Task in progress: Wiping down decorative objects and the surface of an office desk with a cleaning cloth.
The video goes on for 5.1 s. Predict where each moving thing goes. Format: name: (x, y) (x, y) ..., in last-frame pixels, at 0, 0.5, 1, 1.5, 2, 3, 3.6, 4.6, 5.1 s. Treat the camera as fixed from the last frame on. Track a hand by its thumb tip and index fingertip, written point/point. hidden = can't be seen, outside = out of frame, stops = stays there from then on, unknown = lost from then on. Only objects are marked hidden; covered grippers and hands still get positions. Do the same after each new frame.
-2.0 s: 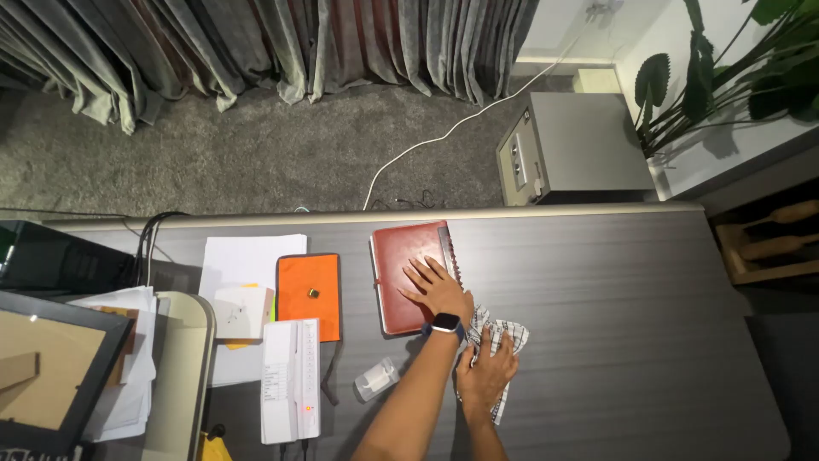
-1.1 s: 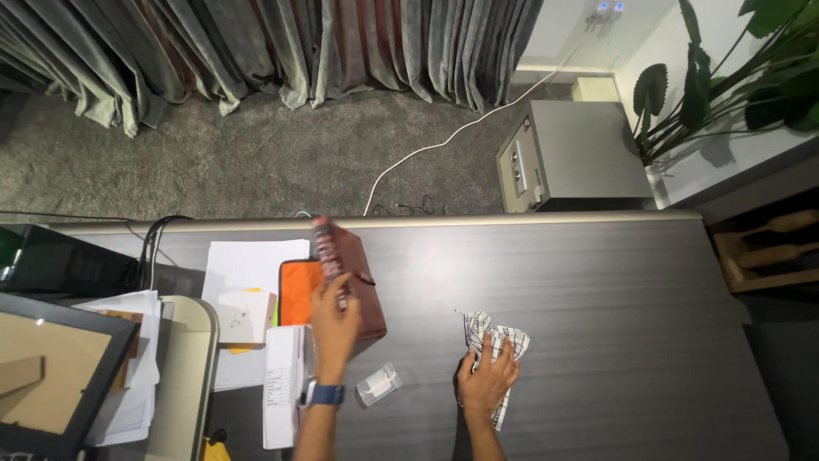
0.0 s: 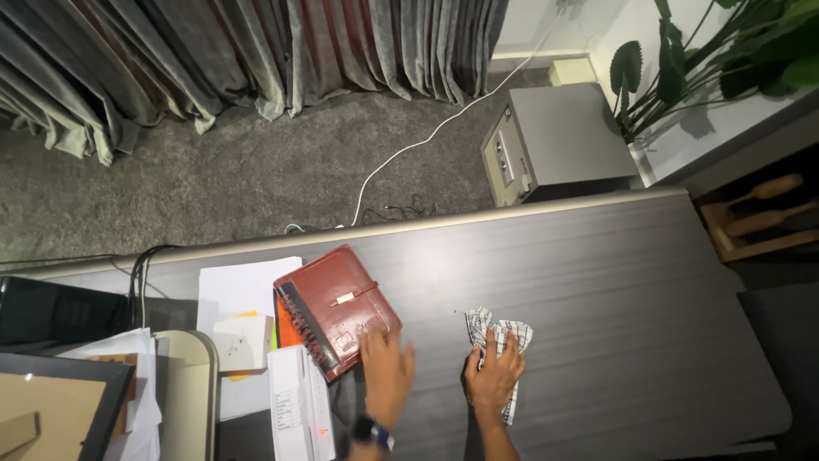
black-and-white checkered cloth: (499, 347) (500, 347) (394, 400) (482, 427) (546, 378) (623, 346) (493, 318) (475, 207) (653, 271)
small clear plastic case: (384, 383) (379, 372) (357, 327) (403, 328) (422, 308) stops
left hand: (410, 346)/(395, 328) (383, 397)/(362, 367) (362, 344)/(337, 333) (402, 340)/(389, 317) (431, 355)/(394, 334) (445, 367)/(410, 343) (436, 373)/(407, 348) (439, 376)/(411, 351) (431, 374)/(402, 350)
right hand: (478, 347)/(492, 328) (477, 354)/(485, 324) (370, 413)/(370, 388) (484, 454)/(477, 426) (526, 390)/(529, 359) (593, 353)/(598, 327) (487, 345)/(469, 333) (456, 223)/(447, 213) (625, 277)/(637, 256)

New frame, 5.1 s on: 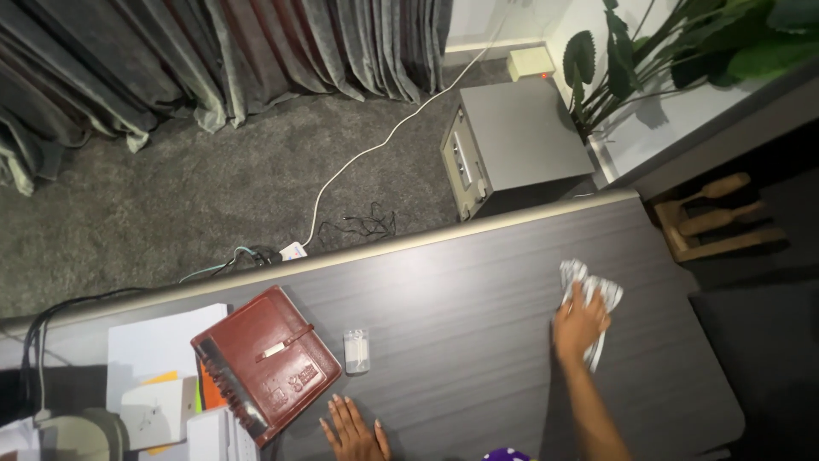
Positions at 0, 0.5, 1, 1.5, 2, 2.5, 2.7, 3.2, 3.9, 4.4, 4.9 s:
black-and-white checkered cloth: (590, 298) (464, 362) (473, 360) (479, 350) (476, 307) (551, 252) (599, 236) (478, 328) (596, 294) stops
left hand: (377, 419)/(344, 398) (377, 424)/(345, 400) (397, 417)/(383, 385) (419, 320)/(400, 297) (421, 319)/(401, 297) (431, 321)/(405, 298) (432, 321)/(407, 298) (425, 334)/(408, 298) (424, 320)/(404, 296) (418, 318)/(400, 295) (413, 314)/(394, 291)
right hand: (568, 301)/(578, 280) (449, 388)/(441, 361) (453, 373)/(450, 345) (457, 366)/(455, 337) (456, 329)/(450, 303) (521, 272)/(514, 250) (563, 250)/(563, 228) (454, 343)/(447, 327) (655, 241)/(670, 224) unknown

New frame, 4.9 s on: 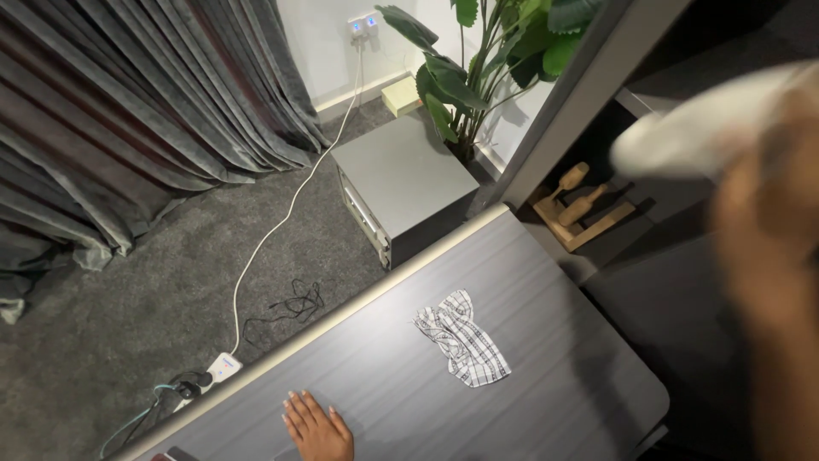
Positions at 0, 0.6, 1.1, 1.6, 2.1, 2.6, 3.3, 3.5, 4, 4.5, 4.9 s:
black-and-white checkered cloth: (462, 339) (462, 339) (462, 339) (462, 339) (462, 339) (462, 339) (462, 339) (462, 339) (462, 339) (460, 335) (470, 435)
cream face-shaped vase: (723, 122) (403, 344) (379, 370) stops
wooden bottle-and-glass ornament: (577, 209) (577, 209) (577, 209) (577, 209) (583, 213) (579, 208) (478, 307) (430, 321) (413, 350) (419, 344) (419, 344)
right hand: (743, 154)/(759, 112) (394, 366)/(384, 344) (371, 394)/(361, 372) (525, 240)/(535, 231) (599, 237)/(619, 222) (585, 229)/(608, 193) (499, 330)/(540, 286) (451, 350)/(490, 308) (430, 387)/(462, 346) (474, 352)/(476, 325) (463, 446)/(477, 429)

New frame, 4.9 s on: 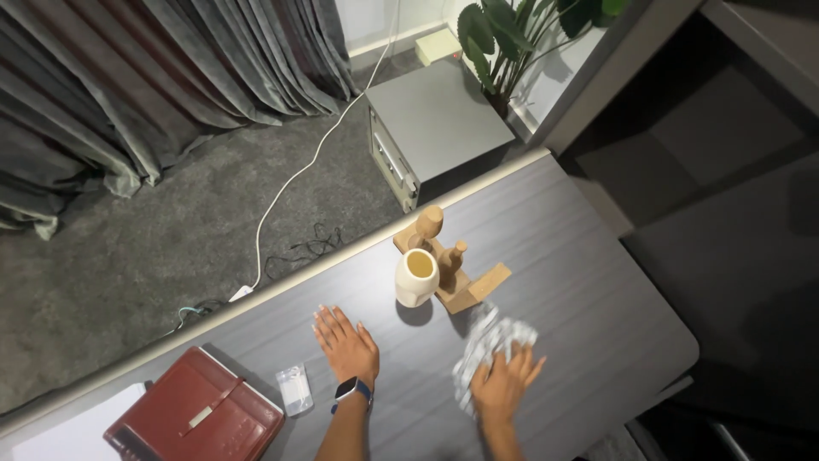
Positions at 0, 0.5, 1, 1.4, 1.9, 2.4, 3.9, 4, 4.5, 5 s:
black-and-white checkered cloth: (491, 352) (467, 356) (469, 358) (467, 355) (457, 358) (306, 445) (177, 426) (148, 456) outside outside
cream face-shaped vase: (416, 278) (416, 278) (416, 278) (395, 289) (309, 329) (285, 357) (177, 395) (180, 394) (163, 373) (225, 408)
left hand: (360, 324)/(333, 307) (360, 323)/(333, 306) (442, 310)/(367, 256) (411, 307)/(370, 275) (313, 327)/(266, 311) (234, 356)/(246, 340) (12, 424)/(87, 375) (30, 420)/(92, 385) outside/(130, 366) (120, 440)/(160, 363)
right hand: (482, 363)/(496, 350) (431, 376)/(464, 347) (446, 377)/(462, 349) (446, 375)/(461, 353) (446, 384)/(456, 366) (336, 449)/(339, 407) (205, 460)/(219, 424) outside/(185, 431) outside outside/(51, 276)

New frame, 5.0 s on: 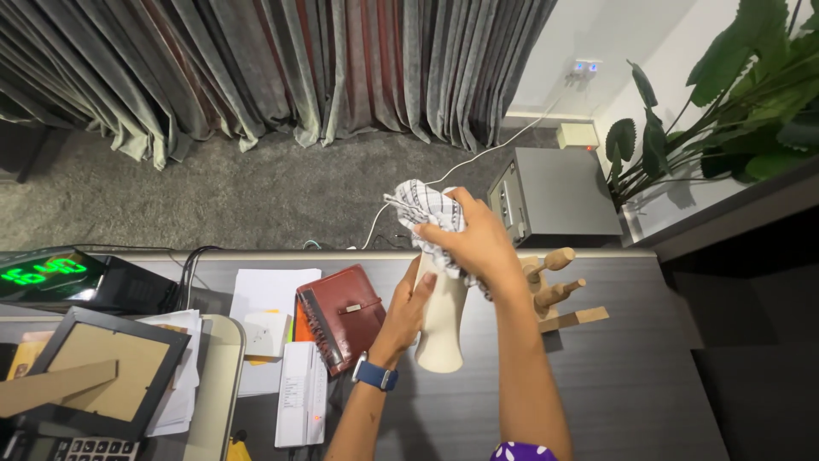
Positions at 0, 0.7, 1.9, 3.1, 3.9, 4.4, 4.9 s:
black-and-white checkered cloth: (431, 220) (407, 276) (467, 277) (442, 250) (474, 248) (463, 304) (456, 221)
cream face-shaped vase: (442, 292) (394, 245) (380, 249) (428, 279) (426, 280) (428, 256) (428, 300)
left hand: (430, 273)/(435, 251) (367, 252)/(395, 243) (359, 244)/(381, 237) (412, 264)/(406, 242) (431, 268)/(414, 263) (433, 250)/(410, 232) (425, 265)/(425, 244)
right hand: (422, 227)/(451, 188) (393, 307)/(425, 261) (447, 299)/(437, 293) (414, 275)/(467, 208) (449, 264)/(448, 253) (438, 313)/(432, 295) (430, 228)/(456, 201)

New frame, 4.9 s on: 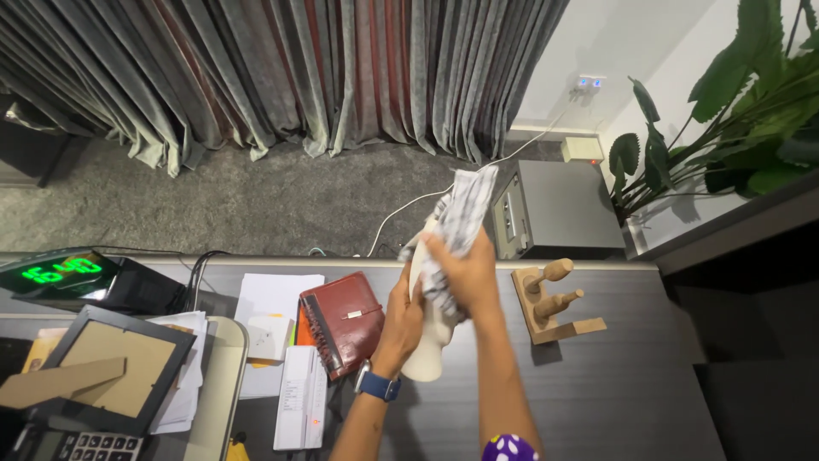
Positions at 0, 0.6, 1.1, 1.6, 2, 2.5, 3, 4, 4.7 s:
black-and-white checkered cloth: (456, 230) (425, 277) (427, 292) (428, 358) (421, 377) (464, 311) (449, 290) (452, 308) (449, 296)
cream face-shaped vase: (427, 307) (393, 254) (386, 268) (398, 289) (436, 302) (418, 295) (394, 287) (392, 291) (404, 291)
left hand: (425, 273)/(426, 252) (383, 248)/(354, 239) (391, 275)/(387, 262) (402, 296)/(381, 276) (452, 322)/(418, 285) (428, 317)/(397, 278) (394, 302)/(395, 266) (389, 307)/(396, 268) (404, 315)/(410, 271)
right hand: (430, 237)/(456, 212) (392, 301)/(398, 263) (408, 335)/(404, 282) (436, 290)/(421, 302) (447, 323)/(435, 321) (462, 307)/(467, 296) (453, 327)/(454, 299) (445, 327)/(443, 325) (460, 305)/(451, 285)

